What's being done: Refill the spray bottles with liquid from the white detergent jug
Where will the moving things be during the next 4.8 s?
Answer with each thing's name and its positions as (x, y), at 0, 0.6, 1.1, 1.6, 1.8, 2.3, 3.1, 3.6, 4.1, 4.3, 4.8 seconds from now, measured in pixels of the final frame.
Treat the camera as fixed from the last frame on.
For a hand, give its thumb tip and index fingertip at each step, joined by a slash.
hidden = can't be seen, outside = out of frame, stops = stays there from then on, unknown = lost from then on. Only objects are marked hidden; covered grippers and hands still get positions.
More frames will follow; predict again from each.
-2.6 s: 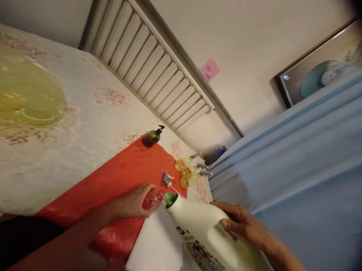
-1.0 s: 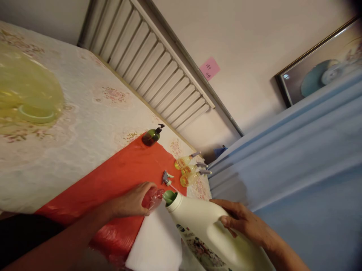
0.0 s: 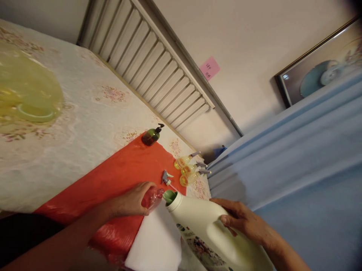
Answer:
left hand: (157, 207)/(158, 192) (156, 206)/(158, 191) (155, 207)/(158, 191) (157, 204)/(157, 192) (156, 206)/(158, 191) (152, 209)/(158, 190) (150, 210)/(158, 190) stops

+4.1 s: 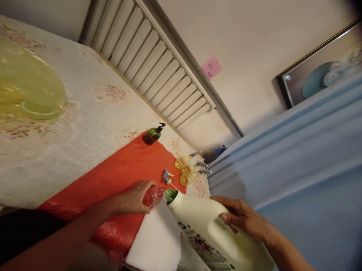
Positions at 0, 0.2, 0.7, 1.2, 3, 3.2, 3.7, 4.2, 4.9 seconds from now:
white detergent jug: (209, 228) (208, 228) (209, 228) (209, 229) (201, 213) (194, 192) (166, 160) (144, 160) (142, 159)
left hand: (151, 208)/(158, 188) (151, 208)/(158, 189) (151, 209)/(158, 188) (152, 207)/(158, 189) (147, 214)/(156, 184) (146, 214)/(156, 188) (150, 212)/(159, 193) (144, 217)/(158, 191) (141, 221)/(154, 189)
right hand: (220, 215)/(207, 202) (219, 215)/(206, 202) (219, 215)/(206, 202) (219, 215)/(207, 202) (217, 210)/(215, 206) (210, 196)/(207, 188) (183, 170)/(183, 163) (160, 169)/(160, 161) (167, 183)/(166, 183)

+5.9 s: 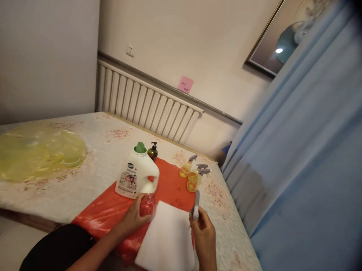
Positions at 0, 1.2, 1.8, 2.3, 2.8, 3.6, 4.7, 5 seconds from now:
clear pinkish spray bottle: (148, 206) (143, 213) stops
gray trigger spray head: (196, 206) (172, 178) (153, 194) (148, 197) stops
left hand: (149, 214)/(148, 194) (145, 220)/(142, 200) stops
right hand: (191, 214)/(192, 206) (165, 186)/(166, 179) (147, 206)/(146, 200) (145, 206)/(142, 200) (143, 206)/(148, 201) (145, 208)/(148, 198) (146, 208)/(145, 199) (144, 208)/(148, 201)

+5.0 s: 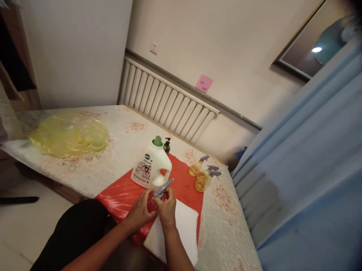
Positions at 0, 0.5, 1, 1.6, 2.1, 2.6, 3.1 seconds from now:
clear pinkish spray bottle: (152, 202) (152, 203) (152, 202) (153, 204) (154, 203) (153, 203) (143, 194)
gray trigger spray head: (163, 188) (163, 188) (163, 188) (163, 188) (161, 188) (158, 187) (145, 177)
left hand: (156, 208)/(154, 191) (155, 208)/(154, 191) (155, 208)/(154, 190) (156, 208)/(155, 191) (153, 211)/(154, 190) (154, 207)/(151, 189) (147, 200)/(140, 184)
right hand: (156, 196)/(160, 191) (157, 196)/(159, 189) (157, 196)/(158, 188) (158, 196)/(157, 191) (177, 214)/(176, 203) (179, 223)/(178, 211) (180, 223)/(179, 211)

